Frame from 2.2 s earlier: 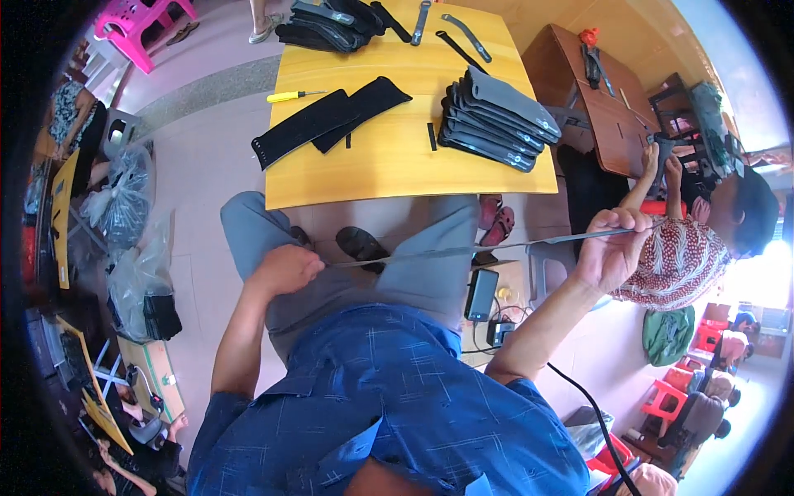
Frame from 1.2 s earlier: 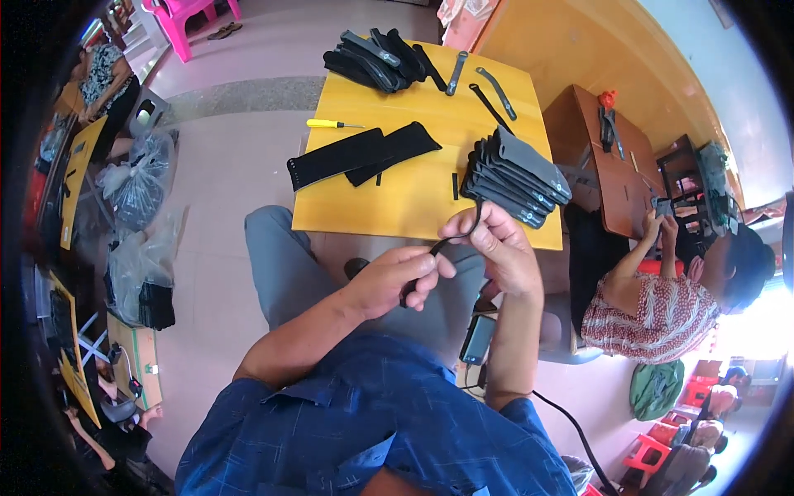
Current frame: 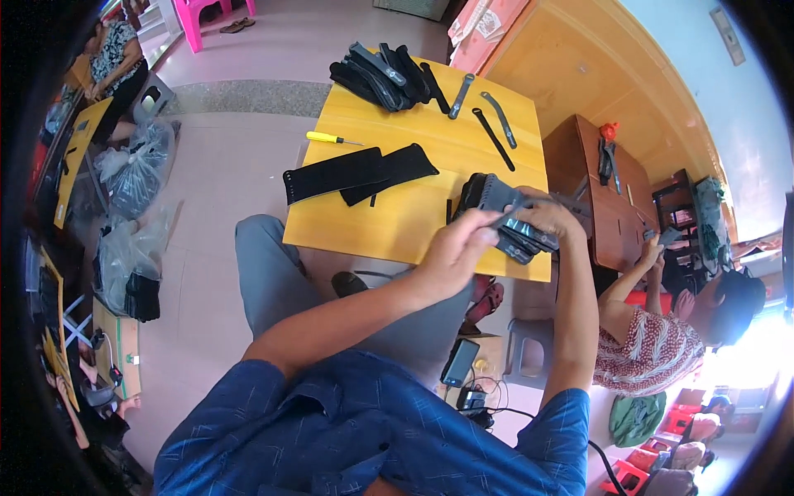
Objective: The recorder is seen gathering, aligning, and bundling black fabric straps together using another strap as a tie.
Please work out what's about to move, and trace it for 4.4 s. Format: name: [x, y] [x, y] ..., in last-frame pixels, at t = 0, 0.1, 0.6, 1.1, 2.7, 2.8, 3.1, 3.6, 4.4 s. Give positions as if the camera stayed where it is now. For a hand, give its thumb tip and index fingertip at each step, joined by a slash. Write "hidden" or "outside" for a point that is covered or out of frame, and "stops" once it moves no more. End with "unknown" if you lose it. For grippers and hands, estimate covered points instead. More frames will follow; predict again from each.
long thin grey-black tie strap: [511, 213] [525, 213] [528, 206] [518, 205] [432, 188] [428, 183] [409, 172] [430, 180] [451, 244]
stack of wide black-grey fabric straps: [506, 217] [504, 217] [509, 233] [501, 247] [505, 225] [503, 224] [500, 215] [499, 218] [510, 222]
left hand: [489, 228]/[494, 225] [506, 218]/[510, 208] [505, 223]/[505, 211] [493, 227]/[495, 216] [432, 203]/[438, 213] [425, 200]/[430, 211] [404, 192]/[407, 202] [423, 194]/[428, 205] [493, 191]/[498, 194]
right hand: [505, 216]/[509, 202] [508, 216]/[509, 201] [508, 227]/[504, 227] [498, 238]/[487, 226] [490, 246]/[524, 191] [488, 248]/[521, 193] [487, 239]/[521, 186] [483, 246]/[517, 191] [480, 245]/[520, 187]

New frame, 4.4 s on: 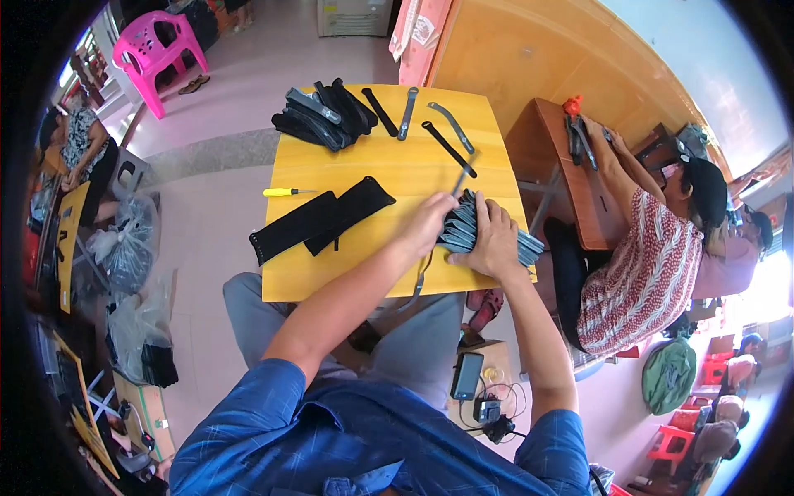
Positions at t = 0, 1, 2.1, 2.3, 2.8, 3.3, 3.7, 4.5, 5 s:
long thin grey-black tie strap: [424, 267] [425, 241] [423, 279] [438, 281] [430, 280] [429, 275] [411, 297] [407, 383] [403, 381]
stack of wide black-grey fabric straps: [478, 232] [484, 222] [460, 326] [442, 348] [436, 358] [436, 359] [430, 378] [400, 386] [397, 380]
left hand: [454, 203]/[461, 205] [434, 189]/[440, 197] [425, 303]/[441, 287] [418, 287]/[429, 280] [411, 281]/[422, 293] [415, 280]/[424, 272] [410, 288]/[405, 303] [410, 371]/[393, 348] [403, 371]/[385, 345]
right hand: [453, 261]/[481, 192] [478, 250]/[497, 208] [458, 369]/[444, 297] [454, 385]/[441, 307] [454, 392]/[439, 321] [455, 394]/[438, 324] [453, 397]/[430, 335] [424, 394]/[409, 359] [422, 396]/[412, 355]

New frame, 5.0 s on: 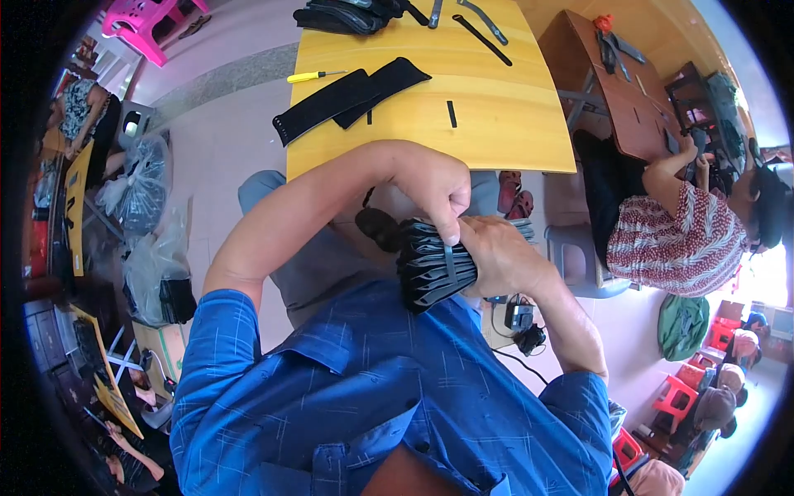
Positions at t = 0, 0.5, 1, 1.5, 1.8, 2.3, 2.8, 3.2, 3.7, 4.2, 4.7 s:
long thin grey-black tie strap: [449, 258] [452, 270] [453, 287] [450, 296] [449, 301] [445, 265] [467, 262] [507, 223] [494, 231] [481, 174] [464, 182]
stack of wide black-grey fabric straps: [439, 263] [439, 266] [437, 271] [432, 285] [432, 284] [434, 282] [444, 275] [479, 225] [469, 243] [468, 232] [583, 173]
left hand: [450, 245]/[429, 217] [452, 258]/[433, 225] [449, 277]/[441, 220] [444, 295]/[431, 243] [443, 300]/[429, 246] [432, 254]/[432, 242] [436, 237]/[432, 240] [450, 191]/[460, 192] [451, 211]/[457, 212] [472, 125]/[467, 113] [408, 142]/[409, 142]
right hand: [466, 282]/[457, 233] [465, 283]/[458, 236] [466, 290]/[455, 235] [460, 306]/[450, 255] [459, 304]/[449, 252] [453, 301]/[441, 247] [466, 294]/[459, 233] [493, 262]/[493, 184] [488, 284]/[479, 212] [484, 277]/[480, 217] [578, 199]/[593, 143]

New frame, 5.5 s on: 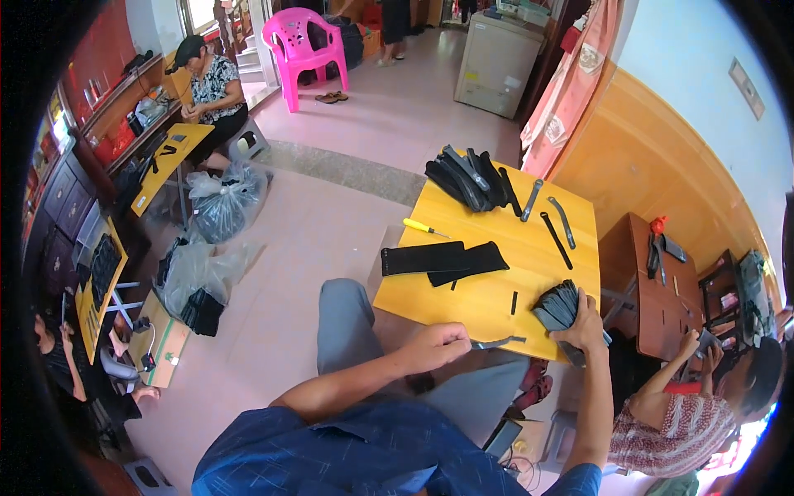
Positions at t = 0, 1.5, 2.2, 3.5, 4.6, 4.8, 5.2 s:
long thin grey-black tie strap: [486, 345] [501, 355] [507, 356] [566, 318] [561, 324] stops
left hand: [469, 345]/[467, 351] [487, 354]/[483, 361] [492, 357]/[490, 363] [557, 321]/[552, 330] [549, 334]/[546, 340] stops
right hand: [554, 337]/[584, 288] [560, 349]/[594, 314] [563, 355]/[593, 319] [555, 341]/[581, 317] [557, 339]/[581, 308] [556, 340]/[581, 310] [556, 336]/[582, 299]

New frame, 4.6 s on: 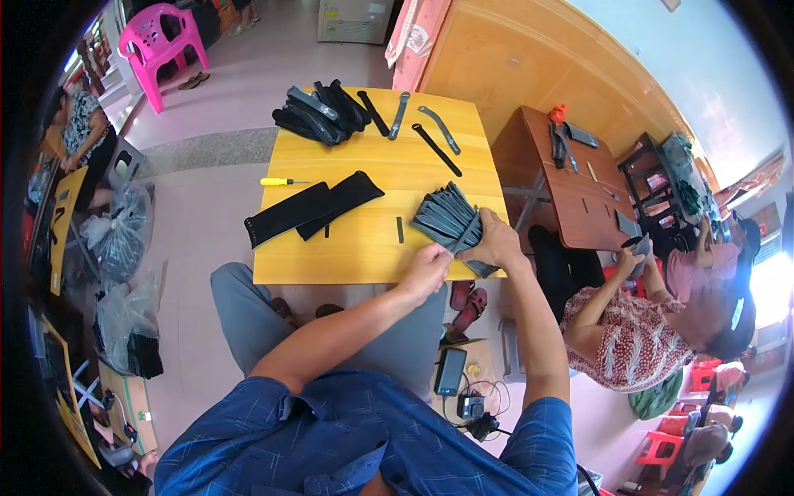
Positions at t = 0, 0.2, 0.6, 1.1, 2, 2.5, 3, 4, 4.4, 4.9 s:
long thin grey-black tie strap: [462, 239] [461, 240] [458, 237] [468, 229] [443, 301] [428, 282] [413, 322] [394, 268] [391, 267] [391, 307]
stack of wide black-grey fabric straps: [453, 223] [453, 222] [454, 220] [473, 208] [492, 274] [483, 258] [464, 293] [388, 315] [392, 296] [398, 285]
left hand: [452, 252]/[451, 261] [450, 255]/[448, 264] [448, 251]/[446, 262] [443, 247]/[438, 259] [397, 279]/[393, 275] [369, 283]/[357, 282] [373, 272]/[365, 272] [399, 153]/[413, 145] [386, 191]/[404, 198] [390, 250]/[411, 252]
right hand: [464, 255]/[483, 215] [464, 257]/[484, 217] [462, 253]/[482, 205] [474, 236]/[489, 208] [493, 314]/[461, 267] [500, 298]/[471, 248] [478, 339]/[438, 273] [422, 343]/[409, 293] [424, 327]/[418, 278] [424, 311]/[426, 259]

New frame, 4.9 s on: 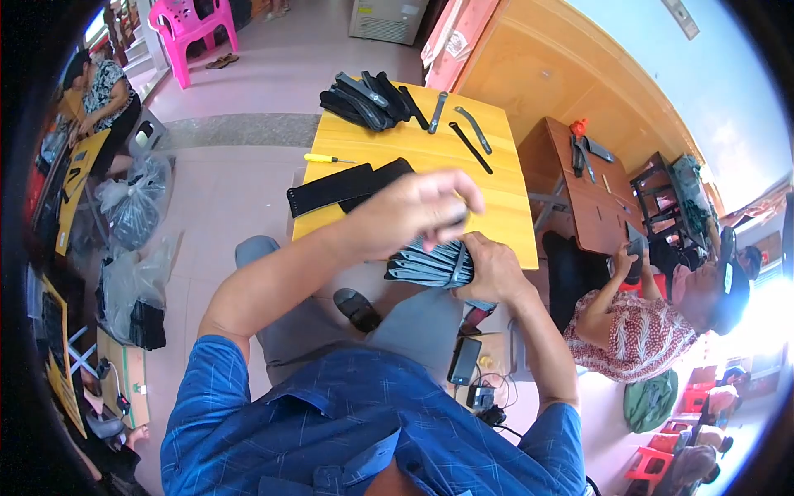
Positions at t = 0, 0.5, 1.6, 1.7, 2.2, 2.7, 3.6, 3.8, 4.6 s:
long thin grey-black tie strap: [459, 263] [464, 250] [490, 251] [497, 251] [477, 245] [486, 255] [493, 246] [488, 300] [497, 258]
stack of wide black-grey fabric straps: [437, 263] [447, 237] [478, 217] [496, 219] [481, 215] [468, 227] [480, 224] stops
left hand: [466, 211]/[480, 216] [470, 304]/[472, 306] [465, 313]/[469, 318] [455, 285]/[463, 289] [451, 280]/[442, 289] [486, 287]/[477, 303] [493, 266]/[486, 283] [519, 263]/[509, 279] [498, 290]/[491, 305]
right hand: [460, 289]/[464, 242] [464, 271]/[476, 220] [483, 258]/[506, 208] [492, 255]/[515, 212] [484, 252]/[510, 210] [477, 261]/[493, 217] [488, 253]/[504, 210] [497, 237]/[501, 210] [489, 244]/[501, 210]

